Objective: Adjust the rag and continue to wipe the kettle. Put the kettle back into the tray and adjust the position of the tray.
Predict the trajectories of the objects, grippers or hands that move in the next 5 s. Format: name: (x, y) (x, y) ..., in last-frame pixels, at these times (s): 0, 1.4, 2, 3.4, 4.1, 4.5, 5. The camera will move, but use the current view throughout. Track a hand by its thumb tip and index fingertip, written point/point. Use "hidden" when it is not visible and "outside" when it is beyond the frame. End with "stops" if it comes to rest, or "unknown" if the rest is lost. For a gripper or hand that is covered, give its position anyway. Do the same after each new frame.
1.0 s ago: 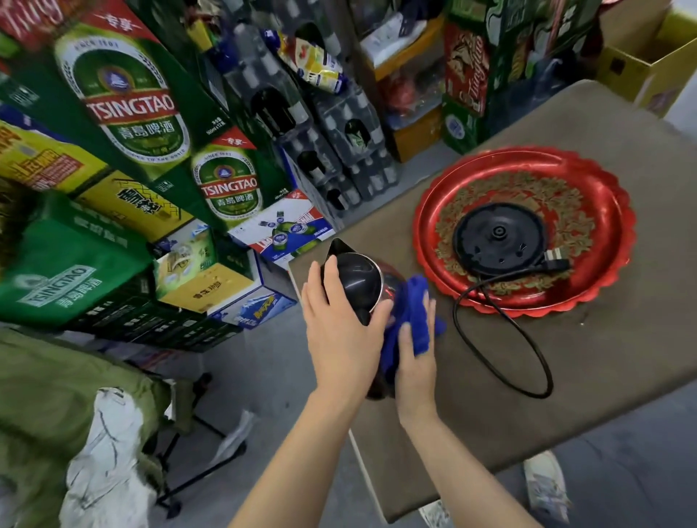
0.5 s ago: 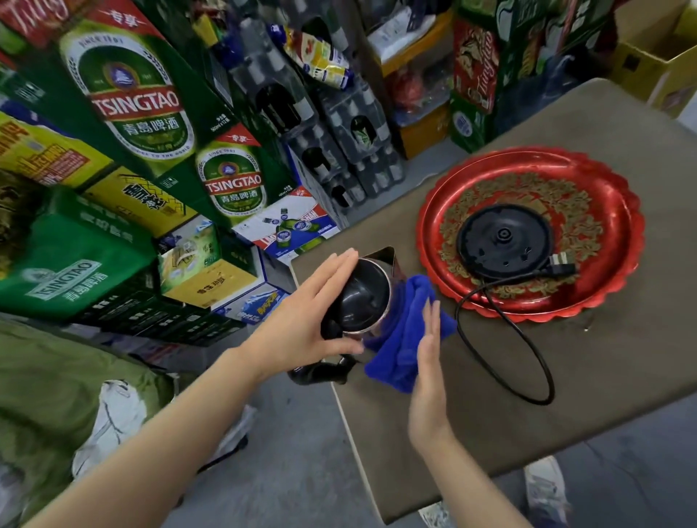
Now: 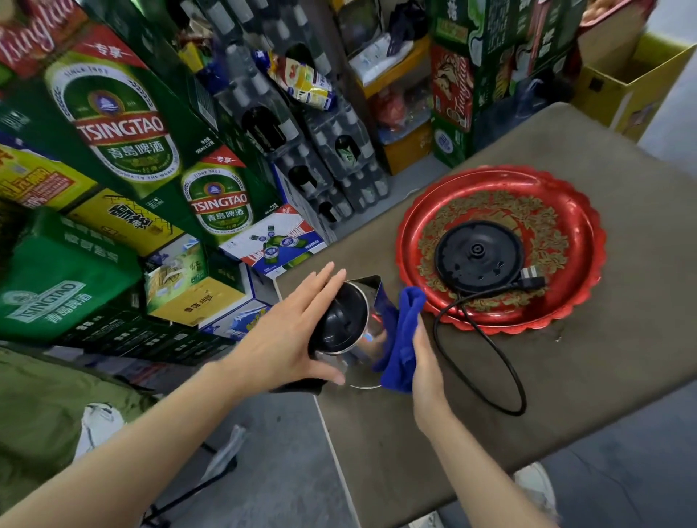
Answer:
steel electric kettle with black lid and handle: (351, 330) (346, 330) (356, 296) (345, 305) (357, 258) (451, 211) (477, 207)
blue rag: (401, 340) (386, 345) (368, 357) (397, 332) (537, 348) (638, 299) (671, 316)
left hand: (351, 378)/(343, 270) (355, 374)/(324, 287) (381, 292)/(328, 244) (345, 345)/(303, 322) (335, 282)/(297, 261) (434, 220)/(400, 196) (463, 211)/(431, 183)
right hand: (411, 323)/(407, 304) (385, 342)/(401, 323) (371, 358)/(402, 329) (398, 363)/(406, 311) (571, 405)/(518, 325) (684, 370)/(635, 292) (533, 253)/(555, 198)

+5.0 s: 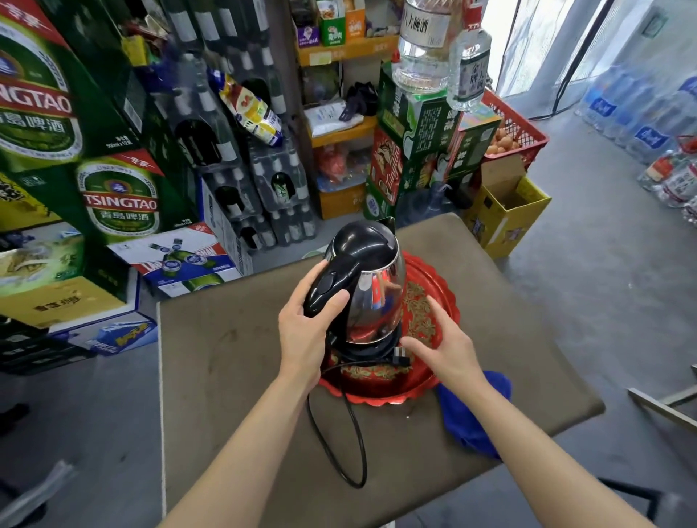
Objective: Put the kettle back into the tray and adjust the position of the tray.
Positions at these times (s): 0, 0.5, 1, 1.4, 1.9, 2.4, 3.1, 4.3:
steel electric kettle with black lid and handle: (365, 288) (367, 295) (375, 295) (363, 293) (367, 295) (371, 299) (373, 290) (242, 311)
round red tray: (392, 337) (392, 337) (392, 337) (392, 337) (392, 337) (392, 337) (392, 337) (268, 338)
black kettle base with power cord: (370, 351) (370, 351) (370, 351) (370, 351) (370, 351) (371, 363) (371, 354) (272, 365)
left hand: (346, 294)/(326, 261) (342, 318)/(326, 280) (350, 325)/(337, 284) (328, 312)/(328, 265) (332, 304)/(329, 262) (336, 315)/(334, 274) (291, 330)/(278, 310) (186, 362)/(181, 350)
right hand: (400, 339)/(427, 295) (370, 343)/(409, 283) (369, 346)/(416, 289) (368, 330)/(411, 266) (410, 354)/(418, 326) (414, 381)/(414, 364) (424, 344)/(453, 324) (333, 317)/(334, 289)

